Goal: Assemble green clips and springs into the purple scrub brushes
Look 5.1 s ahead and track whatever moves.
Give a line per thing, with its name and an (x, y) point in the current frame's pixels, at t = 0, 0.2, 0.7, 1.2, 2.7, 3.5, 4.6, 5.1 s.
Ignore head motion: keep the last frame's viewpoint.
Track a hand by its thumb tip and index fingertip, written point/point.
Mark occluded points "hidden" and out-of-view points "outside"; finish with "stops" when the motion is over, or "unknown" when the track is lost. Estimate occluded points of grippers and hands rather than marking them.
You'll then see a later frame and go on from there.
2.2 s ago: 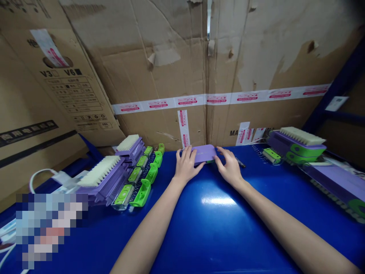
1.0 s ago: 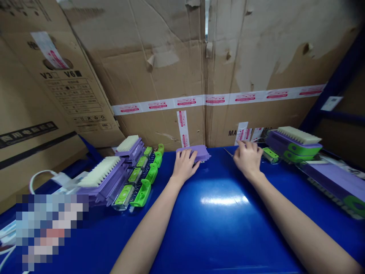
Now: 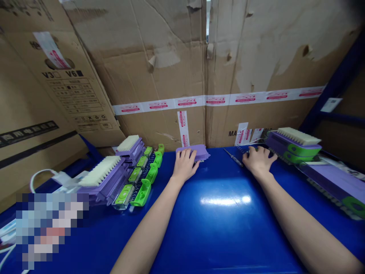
purple scrub brush: (194, 152) (193, 151) (189, 146) stops
metal coil spring: (242, 154) (240, 153) (236, 151) (215, 155) (208, 162) (202, 155) (217, 149) (220, 152)
green plastic clip: (270, 154) (270, 154) (270, 154) (270, 154) (253, 151) (220, 158) (204, 163) (202, 158)
left hand: (199, 161)/(196, 152) (195, 158)/(194, 149) (190, 157)/(188, 152) (195, 159)/(193, 151) (203, 168)/(202, 162) (201, 163)/(199, 162) (201, 166)/(203, 163) (199, 162)/(202, 162)
right hand: (248, 153)/(249, 150) (248, 152)/(248, 151) (243, 152)/(246, 155) (224, 157)/(225, 158) (258, 151)/(256, 150) (226, 155)/(221, 150) (210, 152)/(208, 160) (207, 153)/(206, 156)

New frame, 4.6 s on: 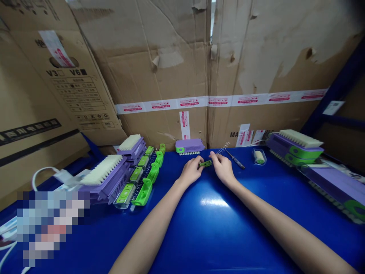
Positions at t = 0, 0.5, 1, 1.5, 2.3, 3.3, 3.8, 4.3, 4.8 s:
metal coil spring: (221, 150) (224, 153) (220, 156) (221, 153) (217, 163) (217, 163) (215, 163) (213, 165) (217, 162)
green plastic clip: (206, 164) (204, 159) (202, 159) (201, 161) (201, 156) (203, 159) stops
left hand: (202, 166)/(205, 163) (200, 163)/(203, 162) (205, 163)/(205, 162) (204, 166)/(205, 160) (200, 161)/(201, 152) (201, 163)/(203, 156) stops
right hand: (212, 153)/(210, 160) (209, 154)/(207, 156) (209, 157)/(207, 157) (211, 159)/(210, 158) (204, 163)/(204, 160) stops

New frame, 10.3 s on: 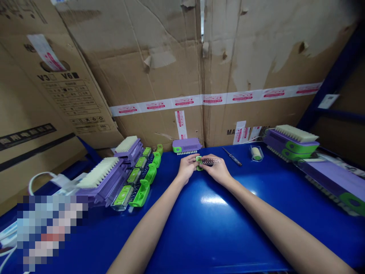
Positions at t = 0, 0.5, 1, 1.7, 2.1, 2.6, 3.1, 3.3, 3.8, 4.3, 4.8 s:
metal coil spring: (210, 161) (210, 162) (209, 162) (211, 165) (209, 162) (207, 164) (207, 167) (207, 170) (209, 161) (212, 162) (216, 158)
left hand: (203, 161)/(200, 155) (202, 161)/(200, 155) (203, 162)/(201, 155) (205, 165)/(203, 156) (206, 166)/(204, 156) (205, 168)/(206, 157) (206, 168)/(209, 157) (205, 171)/(208, 157) (204, 169)/(202, 155) (205, 169)/(202, 152) (204, 166)/(201, 153)

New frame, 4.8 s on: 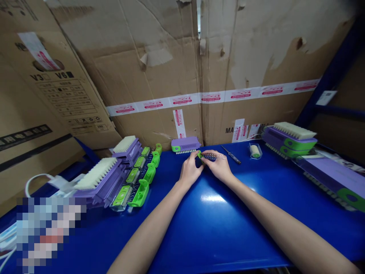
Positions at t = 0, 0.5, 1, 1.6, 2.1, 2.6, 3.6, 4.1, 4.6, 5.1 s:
purple scrub brush: (185, 145) (185, 145) (185, 145) (185, 145) (185, 145) (185, 145) (187, 149) (189, 151) (194, 153) (197, 155)
metal coil spring: (214, 157) (219, 154) (221, 154) (218, 150) (205, 152) (218, 149) (206, 156) (211, 155) (212, 154) hidden
green plastic clip: (200, 157) (201, 158) (202, 159) (200, 156) (210, 157) (223, 148) (217, 160) (221, 158) (217, 156) (214, 156)
left hand: (203, 165)/(200, 152) (200, 163)/(201, 152) (200, 163)/(203, 152) (204, 164)/(200, 153) (201, 163)/(200, 157) (185, 158)/(181, 145) (186, 158)/(181, 148) (190, 159)/(187, 152) (195, 161)/(193, 154) (200, 165)/(195, 156)
right hand: (203, 157)/(202, 154) (202, 156)/(205, 153) (204, 156)/(206, 155) (202, 157)/(204, 154) (203, 157)/(205, 150) (219, 148)/(223, 143) (214, 153)/(209, 150) (219, 149)/(217, 148) (216, 150)/(216, 149) (212, 150)/(209, 150)

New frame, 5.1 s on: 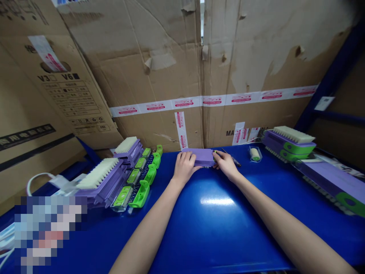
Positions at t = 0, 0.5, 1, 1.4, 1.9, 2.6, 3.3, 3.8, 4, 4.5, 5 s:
purple scrub brush: (198, 157) (197, 157) (195, 158) (194, 157) (195, 153) (192, 152) (194, 154) stops
green plastic clip: (215, 158) (213, 156) (208, 153) (204, 150) (201, 154) (201, 153) (202, 157) (203, 158) (203, 158) (204, 158) (207, 160)
clear cap with white roller: (254, 155) (254, 155) (254, 155) (254, 155) (254, 155) (250, 152) (246, 150) (247, 150) (248, 150) (246, 148) (236, 144)
left hand: (201, 167)/(195, 158) (203, 168)/(195, 157) (200, 163)/(193, 149) (200, 161)/(190, 148) (197, 161)/(191, 145) (192, 159)/(188, 150) (191, 161)/(191, 149) (190, 162)/(193, 149) (190, 162)/(193, 149) (190, 162)/(193, 149) (195, 163)/(197, 150)
right hand: (213, 153)/(210, 152) (211, 154)/(211, 149) (206, 158)/(208, 148) (204, 160)/(205, 150) (209, 159)/(204, 148) (239, 148)/(245, 140) (244, 155)/(247, 152) unknown

